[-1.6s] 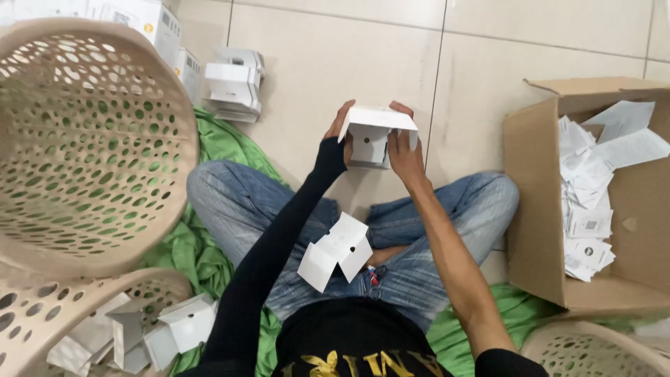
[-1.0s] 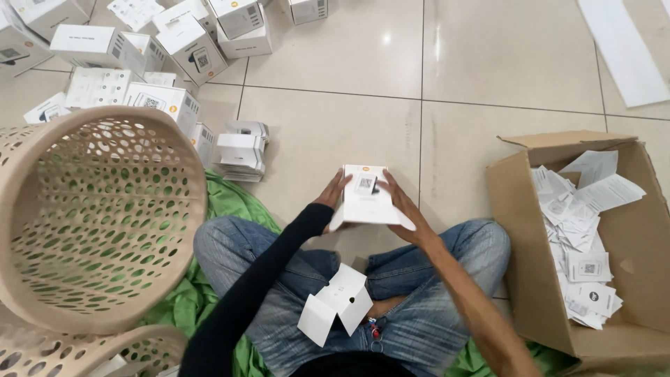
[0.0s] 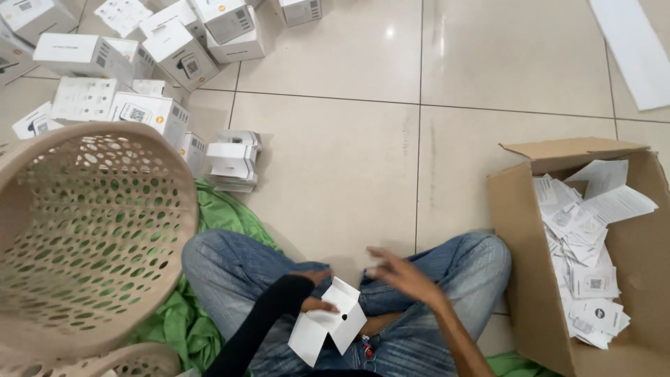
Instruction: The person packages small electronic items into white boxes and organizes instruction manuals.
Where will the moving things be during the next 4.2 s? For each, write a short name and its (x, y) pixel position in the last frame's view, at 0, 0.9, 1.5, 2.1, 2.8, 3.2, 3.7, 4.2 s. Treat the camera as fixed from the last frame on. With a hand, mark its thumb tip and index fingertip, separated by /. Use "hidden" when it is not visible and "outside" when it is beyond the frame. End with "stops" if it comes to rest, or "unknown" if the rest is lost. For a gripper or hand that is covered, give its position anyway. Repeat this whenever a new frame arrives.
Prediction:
white product box: (150, 115) (150, 115) (138, 64) (344, 188) (372, 213) (419, 223) (493, 259) (493, 259)
bunch of white instruction leaflets: (620, 203) (620, 203) (620, 203) (620, 203) (620, 203) (620, 203) outside outside
left hand: (333, 312)/(328, 270) (232, 84)/(220, 59) (184, 88)/(140, 42) (346, 192)/(321, 162) (369, 231)/(369, 220) (384, 216)/(394, 183) (481, 236)/(509, 208) (560, 253)/(567, 224)
right hand: (371, 277)/(369, 251) (287, 236)/(280, 227) (301, 241)/(296, 235) (356, 216)/(375, 199) (401, 209)/(406, 196) (462, 263)/(462, 249) (625, 245)/(660, 234) (604, 327)/(600, 316)

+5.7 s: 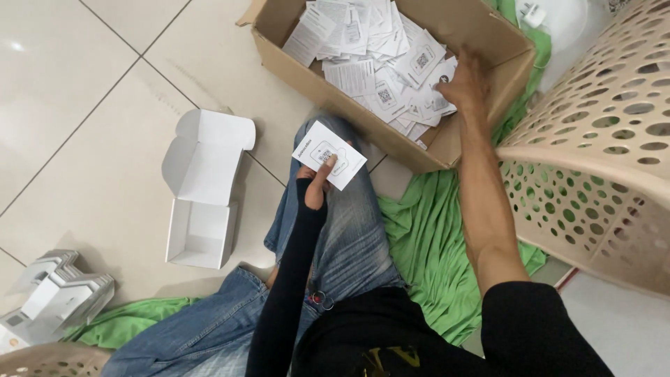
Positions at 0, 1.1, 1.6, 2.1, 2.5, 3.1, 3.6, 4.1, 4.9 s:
bunch of white instruction leaflets: (329, 155) (327, 160) (394, 107) (368, 83) (357, 127) (364, 130) (367, 136) (366, 139) (342, 187)
left hand: (333, 160)/(342, 152) (331, 166)/(330, 156) (404, 113)/(399, 103) (363, 81)/(367, 73) (349, 123)/(333, 96) (342, 127)/(355, 126) (339, 126)/(350, 109) (341, 134)/(345, 125) (335, 177)/(341, 165)
right hand: (433, 88)/(464, 44) (452, 84)/(451, 78) (465, 63)/(459, 56) (420, 74)/(410, 64) (398, 125)/(395, 119) (401, 118)/(400, 118) (406, 122)/(407, 118) (401, 127)/(400, 123) (429, 41)/(435, 20)

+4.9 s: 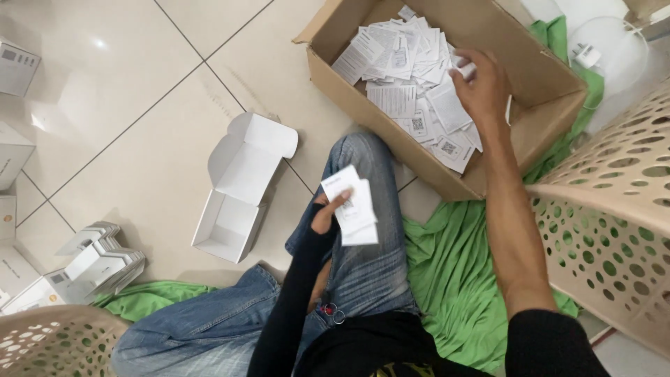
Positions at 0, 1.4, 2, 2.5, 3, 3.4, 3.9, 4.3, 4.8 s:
white product box: (231, 212) (243, 201) (234, 226) stops
white cardboard insert with round hole: hidden outside outside outside outside outside outside outside (249, 220)
bunch of white instruction leaflets: (352, 204) (254, 207) (224, 281) hidden hidden hidden hidden hidden hidden
folded white cardboard tray insert: (99, 260) (99, 260) (105, 258) (209, 313) (223, 272) (228, 263) (213, 336) (213, 336) hidden
left hand: (346, 193)/(352, 183) (267, 219)/(244, 203) (129, 243)/(79, 259) (227, 264)/(256, 259) (244, 262)/(223, 240) (230, 236)/(225, 233) outside outside (254, 248)/(214, 235)
right hand: (449, 74)/(456, 55) (273, 214)/(262, 187) (225, 276)/(206, 262) (214, 311)/(178, 319) (259, 235)/(248, 226) (246, 224)/(237, 224) outside outside (259, 204)/(215, 190)

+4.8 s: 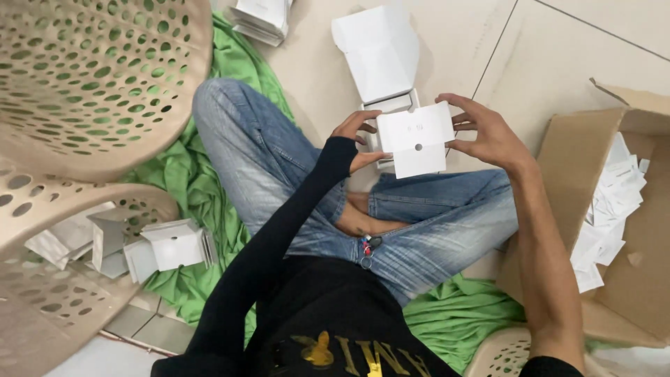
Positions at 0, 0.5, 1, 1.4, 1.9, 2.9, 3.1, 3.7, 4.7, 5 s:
white product box: (387, 105) (387, 105) (387, 105) (387, 105) (387, 105) (387, 105) (387, 105) (387, 105) (397, 114) (401, 117)
white cardboard insert with round hole: (416, 139) (388, 132) (374, 123) (384, 130) (391, 130) (392, 125) (394, 126) (396, 122) (395, 119) (397, 124)
left hand: (388, 157)/(381, 110) (357, 143)/(350, 87) (353, 114)/(366, 67) (356, 132)/(378, 88) (364, 137)/(387, 89) (372, 137)/(381, 88) (371, 136)/(382, 91) (380, 135)/(387, 86) (382, 109)/(371, 59) (409, 63)/(391, 35)
right hand: (446, 145)/(442, 94) (419, 145)/(419, 91) (392, 150)/(406, 109) (401, 151)/(415, 109) (406, 149)/(417, 107) (408, 143)/(430, 105) (405, 145)/(420, 106) (409, 146)/(421, 103) (418, 123)/(451, 99) (444, 74)/(450, 74)

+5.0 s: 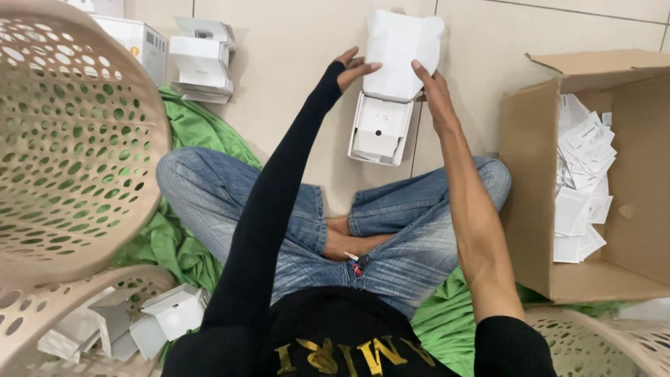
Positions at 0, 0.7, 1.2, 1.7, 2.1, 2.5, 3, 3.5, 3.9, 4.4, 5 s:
white product box: (382, 120) (388, 134) (373, 157) outside hidden hidden hidden hidden hidden hidden hidden
white product box: (138, 47) (138, 47) (138, 47) (138, 47) (138, 47) (111, 19) outside outside (330, 120) (351, 135) (333, 129)
left hand: (376, 70)/(352, 48) (363, 120)/(370, 78) (308, 164)/(358, 134) (343, 93)/(327, 42) (238, 53)/outside outside (125, 7)/outside (202, 4)/outside (322, 119)/(305, 98) (336, 91)/(342, 78) (316, 144)/(298, 113)
right hand: (410, 71)/(417, 69) (411, 129)/(412, 100) (414, 168)/(392, 131) (371, 122)/(402, 77) (340, 150)/(335, 126) (333, 150)/(329, 130) (327, 156)/(322, 137) (315, 153)/(327, 116) (356, 137)/(356, 130) (370, 159)/(368, 148) (375, 138)/(376, 102)

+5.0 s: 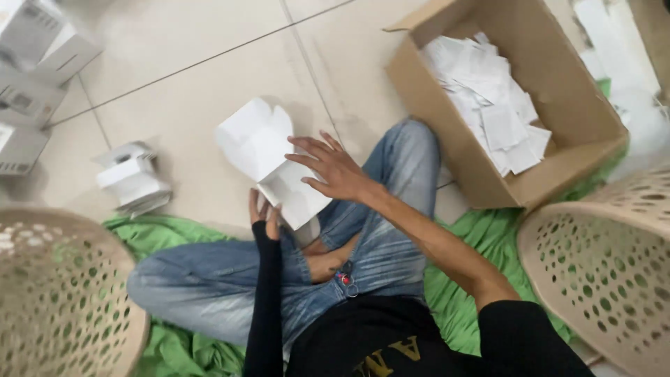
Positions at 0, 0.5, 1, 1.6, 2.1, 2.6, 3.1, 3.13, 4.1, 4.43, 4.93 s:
bunch of white instruction leaflets: hidden hidden (479, 76) (462, 87) (466, 109) (436, 116) (382, 139) (372, 147) (304, 220) stops
left hand: (278, 207)/(252, 191) (376, 125)/(372, 90) (466, 122)/(471, 104) (455, 75)/(452, 72) (480, 84)/(471, 90) (438, 112)/(435, 106) (369, 142)/(373, 134) (361, 151)/(362, 142) outside outside outside
right hand: (306, 180)/(288, 154) (481, 83)/(496, 57) (487, 87)/(500, 74) (515, 71)/(507, 73) (579, 77)/(575, 78) (503, 73)/(496, 61) (408, 131)/(404, 122) (397, 137)/(393, 126) outside outside outside

